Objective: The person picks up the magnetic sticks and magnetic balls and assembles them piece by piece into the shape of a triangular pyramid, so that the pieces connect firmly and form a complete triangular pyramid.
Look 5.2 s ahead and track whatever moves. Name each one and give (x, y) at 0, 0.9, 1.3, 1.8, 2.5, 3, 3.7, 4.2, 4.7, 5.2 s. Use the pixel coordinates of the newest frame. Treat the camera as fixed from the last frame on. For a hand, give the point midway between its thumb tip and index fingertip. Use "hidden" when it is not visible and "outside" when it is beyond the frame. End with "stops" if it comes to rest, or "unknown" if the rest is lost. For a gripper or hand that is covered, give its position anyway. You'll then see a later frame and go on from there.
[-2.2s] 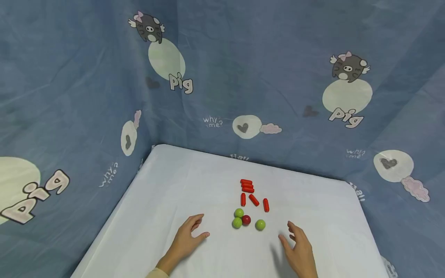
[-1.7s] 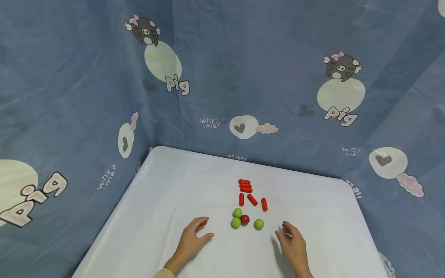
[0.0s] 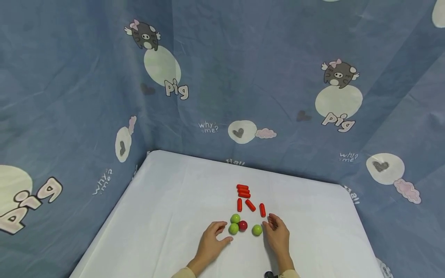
green magnetic ball: (234, 229) (234, 229) (234, 229) (233, 228) (234, 228) (234, 229) (230, 228) (216, 229) (209, 231) (209, 231)
red magnetic stick: (263, 210) (263, 210) (263, 210) (262, 209) (263, 209) (263, 210) (267, 211) (265, 213) (256, 220) (243, 225)
left hand: (224, 229) (228, 228) (229, 226) (229, 226) (230, 226) (230, 226) (226, 225) (212, 226) (204, 228) (205, 227)
right hand: (260, 217) (257, 212) (256, 211) (256, 211) (259, 210) (259, 211) (263, 212) (260, 214) (250, 220) (238, 225)

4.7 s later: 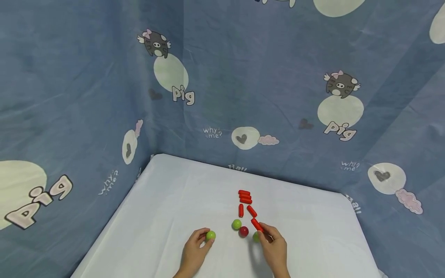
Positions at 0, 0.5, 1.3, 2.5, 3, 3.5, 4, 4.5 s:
green magnetic ball: (211, 236) (210, 236) (212, 236) (212, 236) (213, 236) (215, 238) (216, 240) (220, 243)
red magnetic stick: (257, 225) (245, 230) (229, 238) (223, 243) (223, 244) (225, 246) (226, 248) (231, 252)
left hand: (206, 232) (206, 231) (208, 232) (208, 232) (208, 232) (210, 234) (212, 237) (216, 241)
right hand: (251, 226) (240, 230) (224, 238) (217, 244) (217, 244) (219, 245) (221, 249) (225, 251)

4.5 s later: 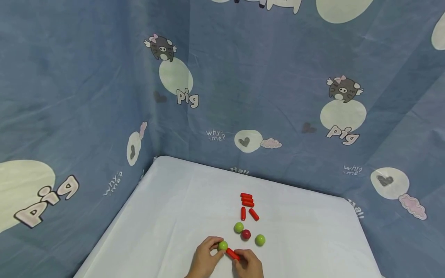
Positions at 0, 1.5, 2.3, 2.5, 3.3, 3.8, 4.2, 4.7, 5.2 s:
green magnetic ball: (222, 246) (237, 253) stops
red magnetic stick: (233, 255) (246, 263) stops
left hand: (219, 244) (214, 223) (228, 209) (230, 209) (237, 209) (238, 210) (238, 211) (237, 215) (234, 212)

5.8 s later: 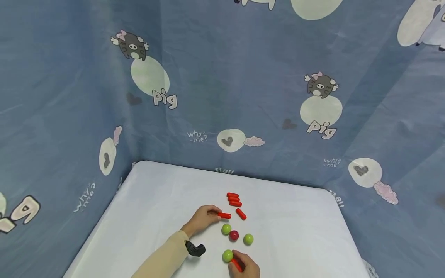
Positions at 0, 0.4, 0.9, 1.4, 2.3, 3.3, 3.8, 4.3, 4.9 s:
red magnetic stick: (225, 215) (216, 223) (210, 242) (211, 255) (214, 260) (216, 260) (216, 259) (216, 260) (219, 257)
left hand: (215, 214) (207, 222) (201, 242) (201, 255) (206, 260) (208, 261) stops

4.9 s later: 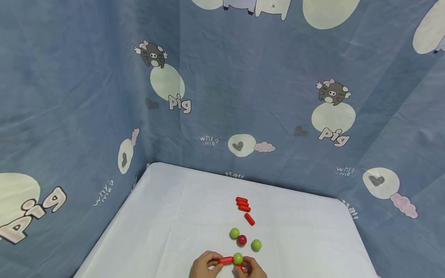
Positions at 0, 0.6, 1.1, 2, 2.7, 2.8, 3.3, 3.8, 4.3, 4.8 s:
green magnetic ball: (234, 233) (234, 233) (234, 233) (234, 233) (234, 233) (234, 233) (234, 233) (235, 231) (227, 233) (220, 237)
left hand: (217, 261) (219, 258) (219, 257) (218, 248) (217, 228) (220, 227) (229, 228) (231, 230) (224, 231) (216, 236)

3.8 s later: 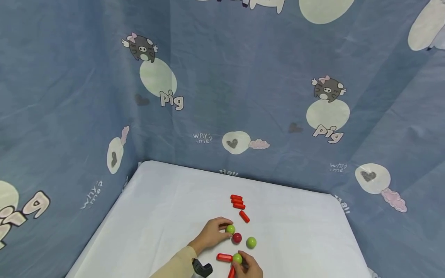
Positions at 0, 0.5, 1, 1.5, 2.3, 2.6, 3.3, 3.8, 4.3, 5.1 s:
green magnetic ball: (230, 229) (222, 232) (215, 236) (213, 239) (208, 255) (208, 255) (209, 254) (211, 253) (213, 253) (214, 248)
left hand: (226, 228) (219, 230) (211, 234) (208, 238) (203, 254) (204, 254) (205, 253) (207, 251) (209, 251) (210, 247)

